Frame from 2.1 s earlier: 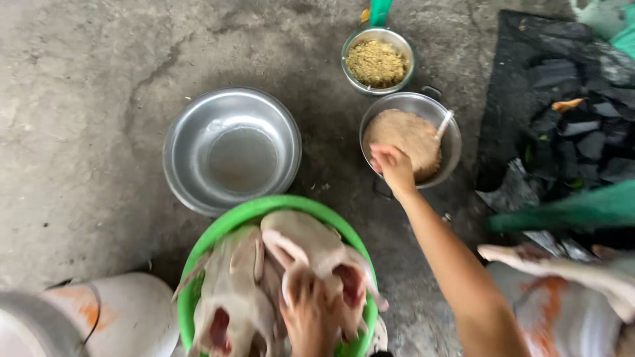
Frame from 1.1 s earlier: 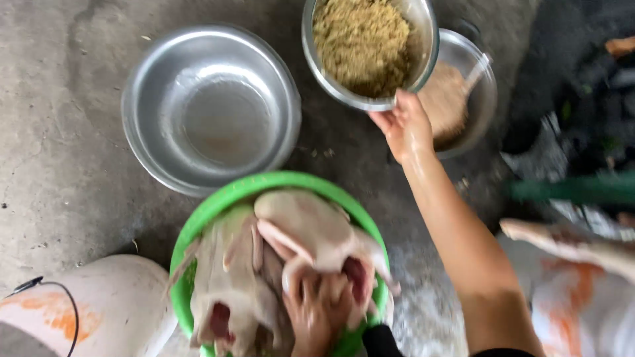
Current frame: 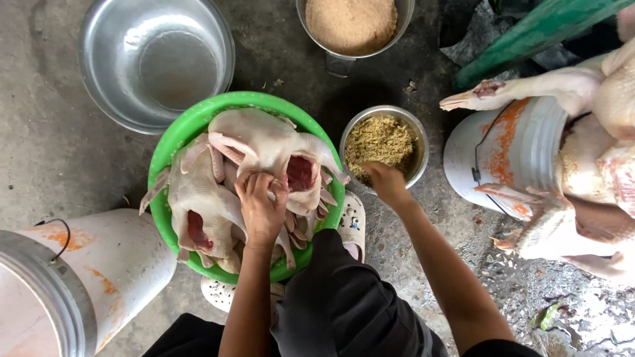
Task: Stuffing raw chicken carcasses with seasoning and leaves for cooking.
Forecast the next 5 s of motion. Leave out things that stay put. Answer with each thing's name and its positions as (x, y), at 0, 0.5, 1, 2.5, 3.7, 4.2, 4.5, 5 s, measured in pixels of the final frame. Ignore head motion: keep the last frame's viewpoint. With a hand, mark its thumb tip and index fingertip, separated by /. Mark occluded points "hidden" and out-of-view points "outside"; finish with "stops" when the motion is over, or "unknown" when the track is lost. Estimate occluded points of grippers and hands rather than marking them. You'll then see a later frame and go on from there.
large raw chicken carcass: (273, 151) (274, 145) (273, 143) (268, 148) (272, 141) (267, 132) (271, 133) (272, 129)
left hand: (282, 182)/(275, 184) (279, 180)/(275, 179) (277, 179)/(274, 176) (276, 192)/(267, 193) (274, 186)/(264, 187) (259, 187)/(249, 190) (265, 188)/(253, 189) (267, 150)/(254, 151)
right hand: (370, 170)/(361, 170) (367, 173)/(356, 151) (377, 152)/(399, 127) (373, 158)/(382, 146) (388, 151)/(388, 139) (299, 187)/(283, 158) (292, 178)/(279, 164) (322, 171)/(317, 169)

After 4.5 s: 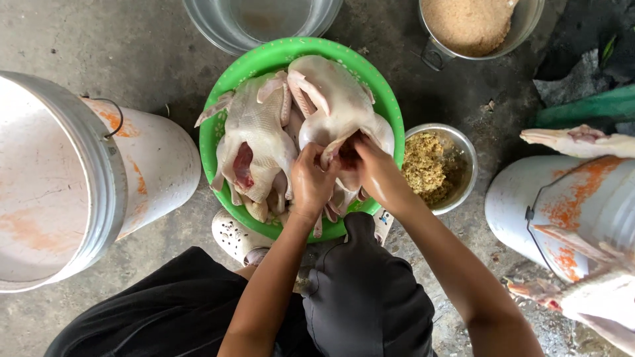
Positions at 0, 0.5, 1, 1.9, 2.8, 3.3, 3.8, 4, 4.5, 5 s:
pale raw chicken carcass: (253, 137) (253, 137) (253, 137) (253, 137) (253, 137) (253, 137) (253, 137) (254, 137) (261, 134) (269, 136)
left hand: (334, 158)/(322, 153) (354, 121)/(342, 117) (327, 145)/(315, 148) (331, 125)/(321, 124) (345, 148)/(336, 146) (369, 161)/(371, 142) (235, 159)/(222, 144) (245, 170)/(213, 152) (241, 164)/(249, 156) (252, 166)/(250, 148)
right hand: (359, 158)/(351, 139) (392, 162)/(388, 158) (380, 180)/(379, 177) (453, 168)/(456, 165) (363, 138)/(359, 132) (438, 160)/(425, 141) (416, 165)/(433, 150) (415, 172)/(428, 148) (445, 166)/(457, 154) (469, 164)/(476, 157)

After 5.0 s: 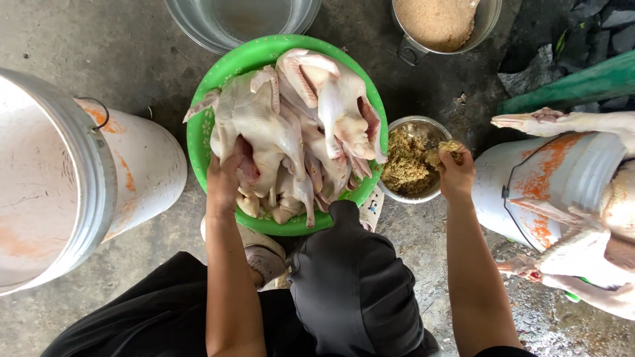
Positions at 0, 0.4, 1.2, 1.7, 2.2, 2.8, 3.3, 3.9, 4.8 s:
pale raw chicken carcass: (252, 127) (248, 124) (228, 121) (229, 110) (231, 125) (214, 122) stops
pinkish raw chicken carcass: (319, 149) (319, 149) (319, 149) (319, 149) (319, 149) (319, 149) (300, 127) (290, 131) (274, 132)
handful of yellow seasoning: (446, 153) (415, 142) (252, 140) hidden hidden hidden hidden hidden hidden
left hand: (236, 154)/(234, 138) (246, 153)/(230, 141) (229, 159)/(197, 139) (243, 155)/(203, 132) (193, 152)/(175, 138) (319, 152)/(318, 138) (295, 145)/(287, 137) (287, 146)/(281, 149) (277, 146)/(275, 150)
right hand: (444, 149)/(450, 144) (420, 142)/(418, 125) (265, 141)/(249, 114) (251, 138)/(245, 131) (441, 141)/(440, 138) (397, 162)/(407, 144) (416, 148)/(420, 141) (373, 156)/(366, 155) (296, 135)/(296, 138)

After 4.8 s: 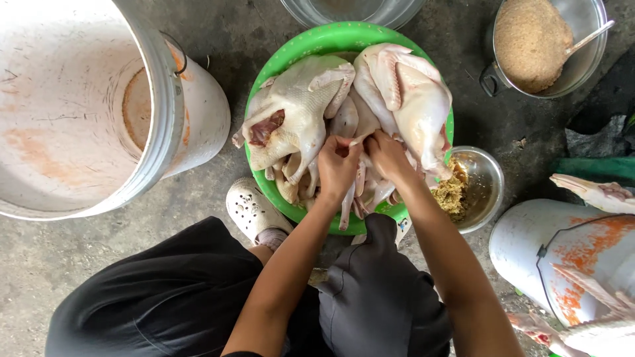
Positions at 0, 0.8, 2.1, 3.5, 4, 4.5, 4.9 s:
pinkish raw chicken carcass: (359, 129) (370, 121) (360, 113) stops
yellowish raw chicken carcass: (292, 176) (292, 176) (292, 176) (297, 145) (303, 137) (300, 133) (302, 126)
handful of yellow seasoning: hidden hidden hidden (503, 188) (315, 140) hidden hidden
left hand: (358, 144)/(353, 147) (363, 143)/(356, 144) (286, 155)/(280, 132) (280, 141)/(289, 141) (290, 152)/(281, 156) (290, 151)/(279, 152) (292, 150)/(282, 150)
right hand: (374, 136)/(370, 139) (370, 147)/(373, 143) (458, 160)/(468, 158) (509, 184)/(501, 178) (324, 135)/(314, 120) (300, 135)/(300, 122) (306, 150)/(300, 134)

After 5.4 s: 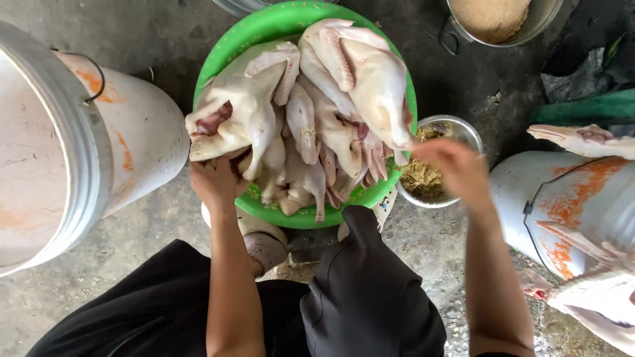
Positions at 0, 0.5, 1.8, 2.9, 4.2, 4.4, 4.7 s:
raw chicken carcass: (300, 183) (300, 183) (294, 173) (277, 171) (313, 172) stops
left hand: (223, 155)/(208, 149) (261, 182)/(252, 182) (278, 180)/(274, 177) (264, 188)/(270, 194) (281, 191)/(263, 190) (297, 187)/(293, 179) (349, 189)/(343, 164)
right hand: (423, 147)/(416, 146) (438, 147)/(441, 144) (487, 144)/(470, 141) (288, 181)/(284, 170) (445, 157)/(424, 131) (452, 167)/(439, 136) (428, 176)/(436, 142)

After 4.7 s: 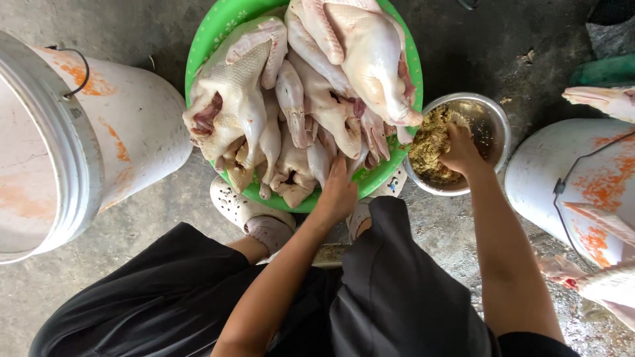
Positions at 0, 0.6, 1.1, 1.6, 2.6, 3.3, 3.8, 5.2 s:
raw chicken carcass: hidden (354, 154) (354, 154) (356, 151) (357, 160) (352, 176) (377, 178) (334, 183)
handful of yellow seasoning: hidden hidden hidden (485, 105) (564, 101) (570, 114) (527, 115) hidden
left hand: (349, 180)/(341, 154) (359, 168)/(351, 160) (324, 162)/(325, 143) (334, 152)/(331, 136) (325, 160)/(325, 150) (338, 160)/(337, 155) (363, 177)/(351, 167) (321, 190)/(319, 192)
right hand: (440, 160)/(448, 122) (456, 146)/(466, 129) (471, 97)/(480, 95) (484, 97)/(496, 86) (561, 90)/(571, 78) (568, 101)/(575, 85) (523, 108)/(524, 95) (347, 196)/(352, 188)

